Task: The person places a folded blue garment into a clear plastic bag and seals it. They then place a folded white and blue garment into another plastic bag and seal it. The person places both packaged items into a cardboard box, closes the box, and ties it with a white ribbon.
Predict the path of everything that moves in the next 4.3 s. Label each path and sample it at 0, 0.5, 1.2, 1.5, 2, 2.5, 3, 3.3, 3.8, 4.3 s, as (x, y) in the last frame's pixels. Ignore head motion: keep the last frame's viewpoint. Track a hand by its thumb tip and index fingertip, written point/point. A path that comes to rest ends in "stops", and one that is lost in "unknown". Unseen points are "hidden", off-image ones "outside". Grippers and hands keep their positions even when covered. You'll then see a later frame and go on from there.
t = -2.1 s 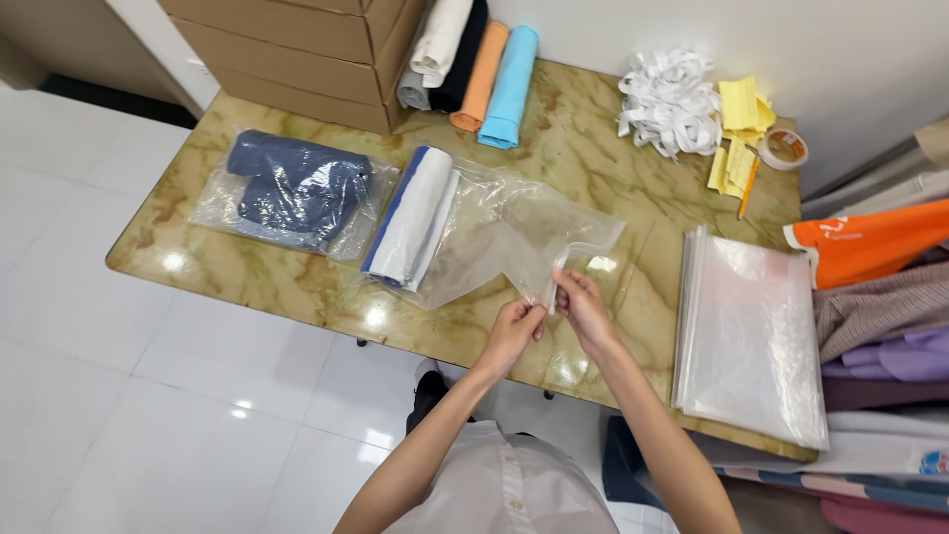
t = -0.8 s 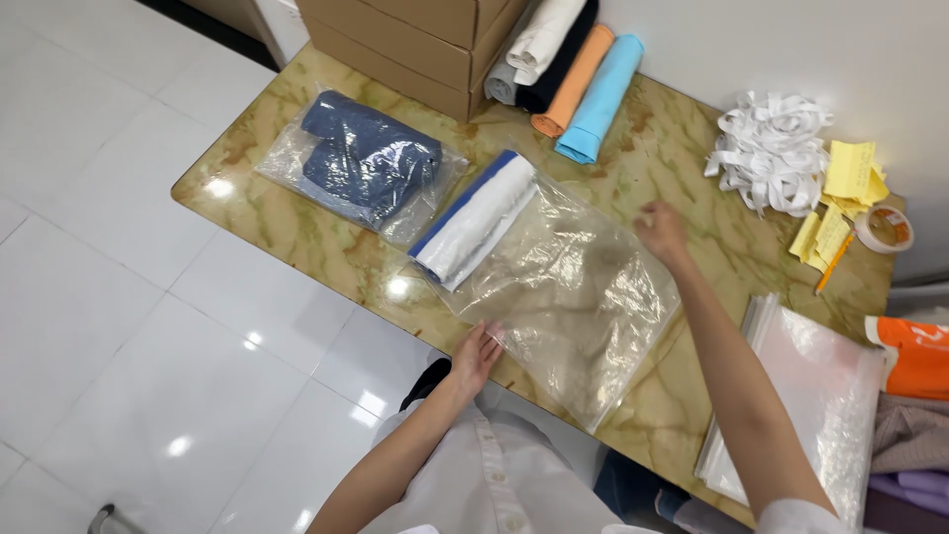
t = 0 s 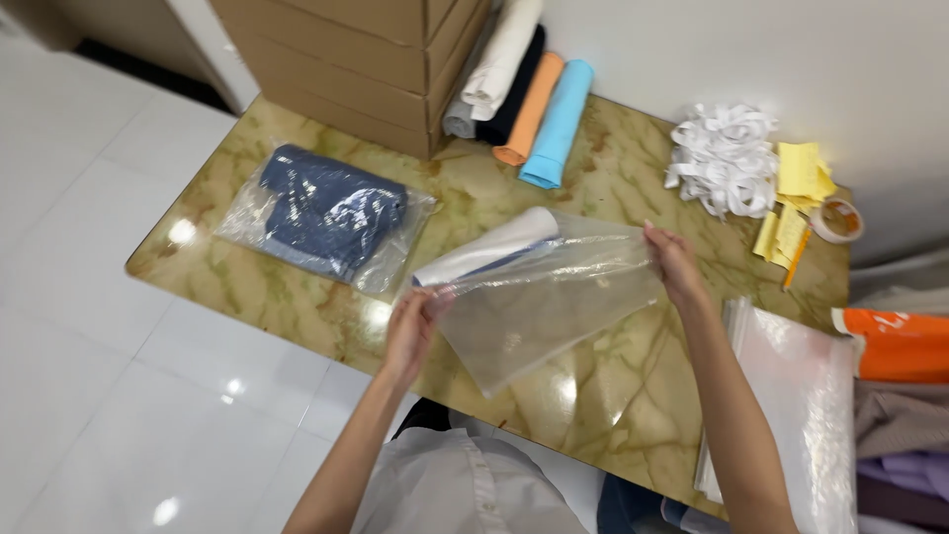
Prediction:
white and blue garment in clear plastic bag: (512, 274) (556, 303) (539, 303) (535, 302) (551, 297) (541, 333) stops
left hand: (428, 289)/(430, 296) (476, 207)/(482, 217) (442, 318)/(440, 315) (470, 246)/(467, 268) (498, 265)/(497, 252) (486, 301)/(474, 292) (517, 295)/(508, 253) (548, 336)/(566, 301) (544, 336)/(558, 305) (541, 337)/(554, 305)
right hand: (644, 223)/(641, 239) (714, 284)/(706, 290) (620, 381)/(612, 392) (610, 290)/(604, 307) (631, 316)/(628, 324) (615, 373)/(616, 385) (601, 355)/(634, 344) (538, 341)/(547, 306) (531, 336)/(544, 305) (530, 336)/(543, 305)

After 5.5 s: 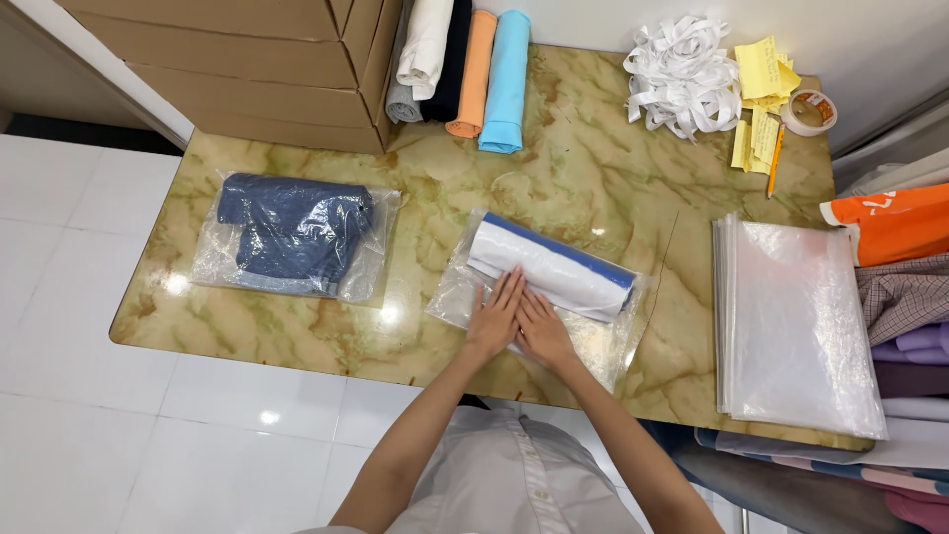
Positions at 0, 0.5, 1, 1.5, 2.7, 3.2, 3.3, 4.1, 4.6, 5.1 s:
white and blue garment in clear plastic bag: (546, 289) (545, 287) (545, 289) (540, 292) (301, 252) (297, 257) (299, 257) (267, 240) stops
left hand: (516, 315)/(525, 277) (497, 305)/(480, 272) (480, 261)/(451, 238) (504, 235)/(479, 232) (256, 210)/(239, 214) (247, 246)/(238, 229) (237, 238)/(233, 225) outside unknown
right hand: (513, 330)/(508, 297) (551, 347)/(550, 315) (631, 322)/(655, 312) (612, 269)/(621, 282) (362, 224)/(398, 230) (392, 239)/(412, 240) (399, 238)/(418, 238) outside unknown

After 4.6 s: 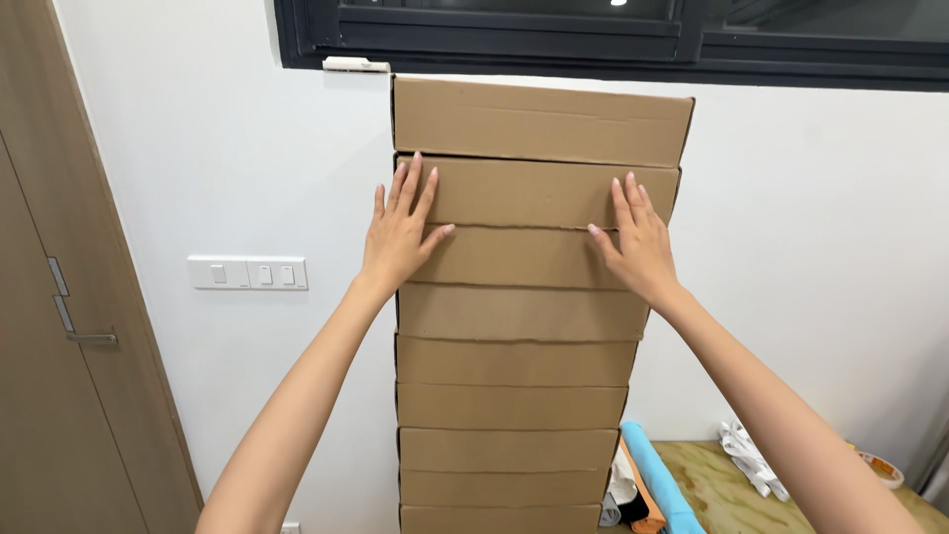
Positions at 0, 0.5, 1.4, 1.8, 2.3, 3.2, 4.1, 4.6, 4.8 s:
brown cardboard box: (541, 122) (545, 103) (680, 73) (911, 245) outside outside outside outside outside
left hand: (452, 226)/(437, 172) (483, 155)/(452, 80) (577, 151)/(607, 130) (825, 340)/(872, 327) outside outside outside/(782, 512) (629, 426)/(632, 386) (617, 446)/(613, 407)
right hand: (591, 230)/(614, 182) (606, 176)/(621, 128) (835, 143)/(820, 202) outside outside outside outside (858, 459)/(840, 452) (822, 456)/(805, 449)

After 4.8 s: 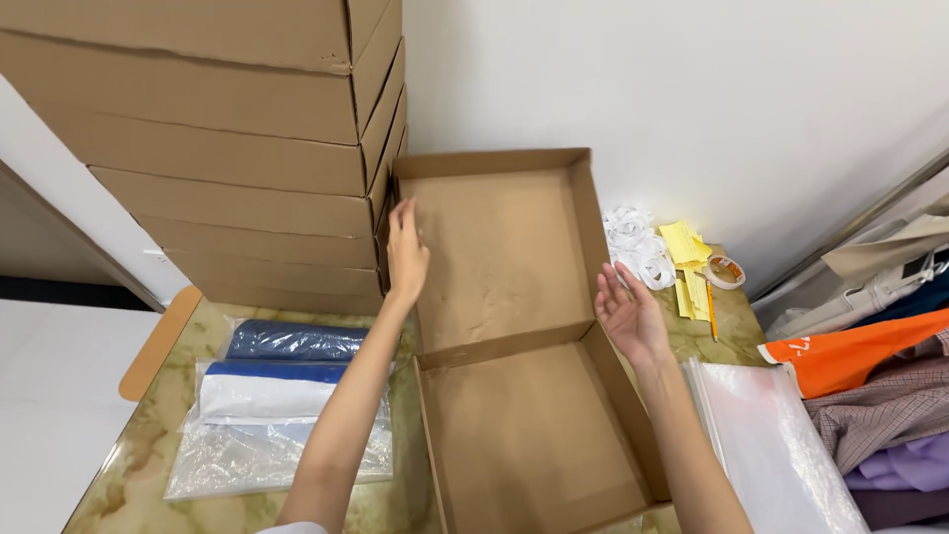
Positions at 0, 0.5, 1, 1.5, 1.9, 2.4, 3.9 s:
white and blue garment in clear plastic bag: (274, 418) (274, 418) (274, 418) (274, 418) (297, 400) (281, 397) (554, 444)
blue garment in clear plastic bag: (294, 344) (294, 344) (294, 344) (294, 344) (294, 344) (305, 335) (524, 364)
left hand: (413, 238)/(414, 196) (421, 296)/(432, 288) (334, 413)/(344, 403) (242, 413)/(242, 403) (226, 356)/(209, 370) (245, 335)/(233, 356) (473, 373)/(443, 386)
right hand: (623, 274)/(615, 265) (612, 309)/(603, 294) (548, 396)/(537, 376) (392, 381)/(392, 370) (374, 361)/(418, 365) (335, 341)/(389, 358) (577, 362)/(591, 368)

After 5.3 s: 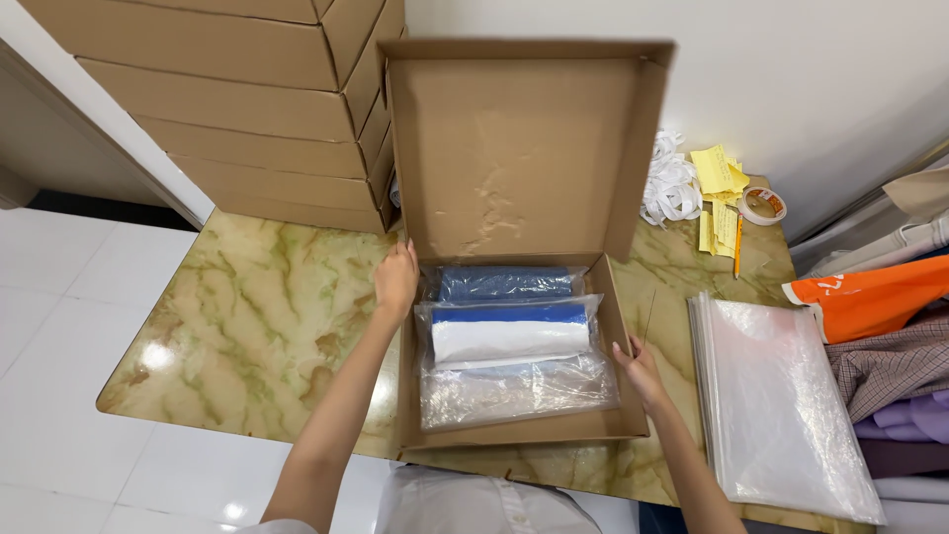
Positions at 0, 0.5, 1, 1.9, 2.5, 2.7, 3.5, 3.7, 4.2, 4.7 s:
brown cardboard box: (516, 304) (519, 340) (508, 365) (509, 370) (509, 362) (508, 358) (513, 333) (513, 331) (509, 328) (503, 336)
left hand: (410, 246)/(406, 256) (410, 298)/(409, 290) (391, 328)/(398, 321) (405, 404)/(387, 399) (402, 407)/(389, 413) (389, 408)/(383, 403) (382, 382)/(375, 379) (394, 377)/(376, 369) (508, 338)/(504, 310) (546, 281)/(537, 256)
right hand: (614, 345)/(621, 331) (653, 316)/(632, 303) (618, 380)/(626, 348) (596, 425)/(618, 427) (615, 429)/(631, 436) (582, 448)/(635, 404) (476, 429)/(474, 362) (506, 411)/(507, 369) (601, 337)/(617, 311) (649, 277)/(652, 272)

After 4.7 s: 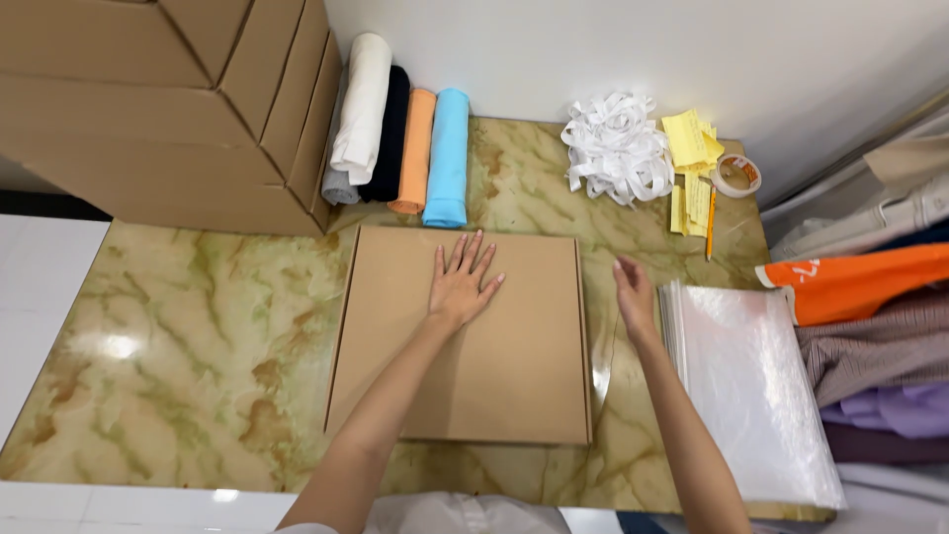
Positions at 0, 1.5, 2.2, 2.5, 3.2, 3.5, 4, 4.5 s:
white ribbon: (617, 148) (611, 135) (609, 159) (610, 163) (596, 176) (588, 179) (576, 193) (575, 195)
left hand: (504, 277)/(495, 247) (497, 242)/(488, 237) (523, 269)/(523, 269) (503, 277)/(509, 277) (401, 245)/(403, 248) (489, 251)/(488, 254) (507, 331)/(500, 319) (494, 355)/(501, 373)
right hand: (616, 263)/(619, 255) (556, 199)/(543, 189) (558, 232)/(550, 229) (612, 195)/(607, 193) (645, 204)/(644, 192) (487, 298)/(481, 282) (472, 369)/(461, 366) (505, 270)/(493, 271)

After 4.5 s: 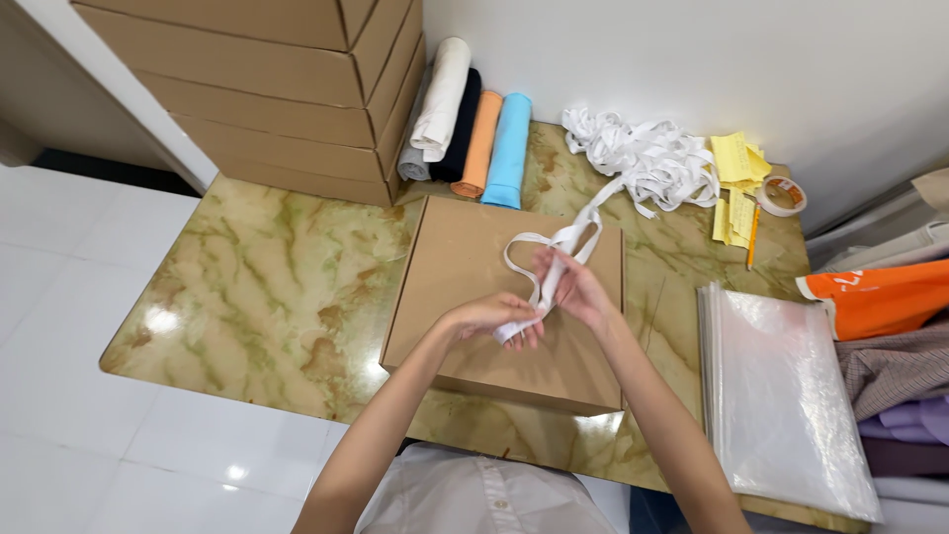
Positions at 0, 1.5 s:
left hand: (540, 313)/(544, 331) (556, 294)/(545, 319)
right hand: (554, 246)/(542, 248) (614, 271)/(596, 254)

